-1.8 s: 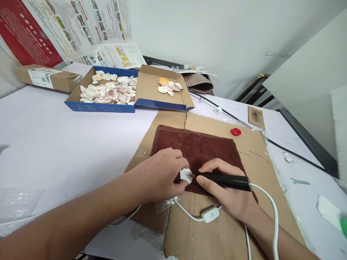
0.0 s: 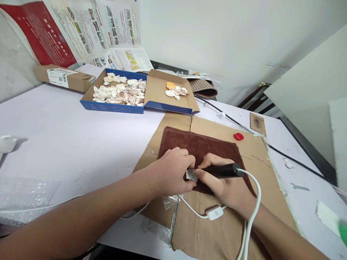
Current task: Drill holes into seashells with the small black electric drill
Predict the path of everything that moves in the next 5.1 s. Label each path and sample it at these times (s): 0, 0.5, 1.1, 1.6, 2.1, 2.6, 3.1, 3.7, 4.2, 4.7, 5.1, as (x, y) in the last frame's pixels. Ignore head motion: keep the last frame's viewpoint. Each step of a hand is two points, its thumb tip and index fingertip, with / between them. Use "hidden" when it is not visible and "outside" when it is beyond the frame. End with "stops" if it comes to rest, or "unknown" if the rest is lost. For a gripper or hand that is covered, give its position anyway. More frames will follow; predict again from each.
small black electric drill: (220, 171) (219, 170) (220, 171) (224, 173) (225, 174) stops

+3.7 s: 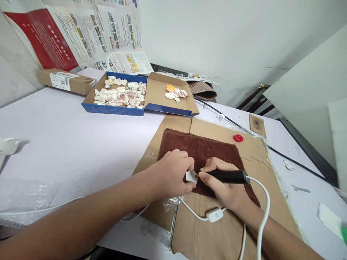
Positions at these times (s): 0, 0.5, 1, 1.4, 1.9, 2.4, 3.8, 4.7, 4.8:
right hand: (200, 171)/(208, 182) (199, 171)/(207, 182) (200, 171)/(208, 181) (201, 172)/(209, 182) (200, 171)/(208, 181) (201, 171)/(209, 181) (200, 172)/(210, 182) (201, 179)/(209, 181) (202, 180)/(205, 180)

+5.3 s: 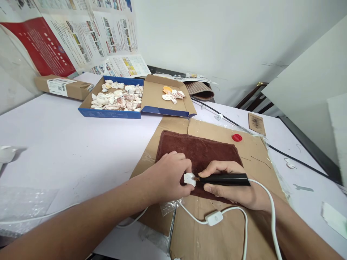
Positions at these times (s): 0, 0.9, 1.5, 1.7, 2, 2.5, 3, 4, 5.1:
small black electric drill: (224, 179) (226, 186) (275, 140) (269, 141) (267, 141) (265, 149) (264, 162) (228, 175) (224, 177)
left hand: (188, 186)/(186, 179) (189, 186)/(186, 179) (187, 184)/(186, 181) (186, 183)/(186, 181) (187, 184)/(185, 182) (187, 184)/(186, 182) (186, 179)/(186, 177) stops
right hand: (205, 187)/(201, 181) (206, 194)/(197, 186) (255, 137)/(261, 136) (252, 139)/(255, 136) (249, 138)/(252, 137) unknown

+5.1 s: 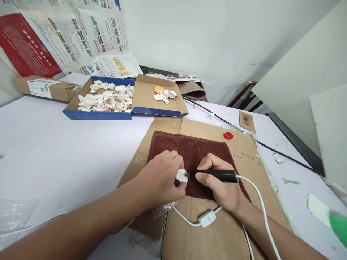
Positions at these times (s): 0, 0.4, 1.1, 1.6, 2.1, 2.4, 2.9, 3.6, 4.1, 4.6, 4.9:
small black electric drill: (215, 176) (229, 163) (235, 169) (227, 171) (227, 171) (226, 171) (231, 168) (236, 172) (240, 178) (233, 184) (241, 169)
white and pink seashell: (182, 176) (182, 176) (183, 172) (182, 172) (182, 172) (182, 173) (182, 173) (183, 168) (182, 184) (185, 176) (184, 175)
left hand: (178, 180)/(179, 177) (178, 178)/(179, 176) (178, 176)/(182, 173) (178, 176)/(181, 173) (178, 176)/(181, 173) (178, 176)/(180, 173) (178, 177)/(180, 173) (179, 171)/(186, 167) (180, 190)/(184, 180) (184, 179)/(184, 177) (185, 175)/(186, 173)
right hand: (197, 174)/(206, 177) (219, 159)/(223, 164) (217, 164)/(223, 167) (209, 167)/(215, 170) (209, 167)/(215, 171) (208, 167)/(214, 171) (214, 164)/(221, 167) (217, 168)/(224, 170) (218, 173)/(225, 175) (210, 175)/(215, 177) (223, 159)/(222, 152)

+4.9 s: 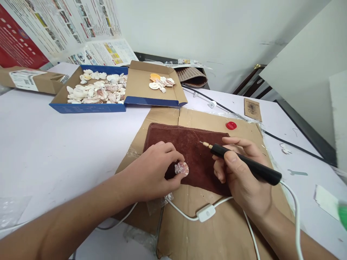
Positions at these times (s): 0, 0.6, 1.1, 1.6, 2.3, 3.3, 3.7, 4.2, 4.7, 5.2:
small black electric drill: (244, 162) (226, 175) (218, 167) stops
left hand: (182, 169)/(184, 166) (180, 172)/(180, 171) stops
right hand: (223, 151)/(223, 143) (199, 170)/(203, 170) (195, 167)/(198, 169) stops

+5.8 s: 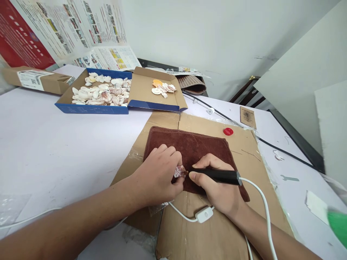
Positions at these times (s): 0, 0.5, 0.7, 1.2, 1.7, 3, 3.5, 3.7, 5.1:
small black electric drill: (214, 176) (229, 170) (217, 175) (215, 175) (214, 176) (214, 178) (216, 176) (215, 175) (221, 173)
left hand: (178, 175)/(176, 173) (179, 173)/(178, 173) (178, 174)/(178, 173) (178, 176)/(177, 173) (178, 176)/(177, 173) (177, 177)/(177, 173) (178, 176)/(177, 173) (178, 176)/(177, 173) (177, 171)/(182, 168)
right hand: (192, 170)/(197, 175) (204, 166)/(207, 168) (196, 170)/(201, 173) (192, 171)/(197, 175) (192, 171)/(197, 175) (190, 173)/(198, 179) (195, 171)/(200, 175) (193, 171)/(198, 175) (196, 166)/(201, 168)

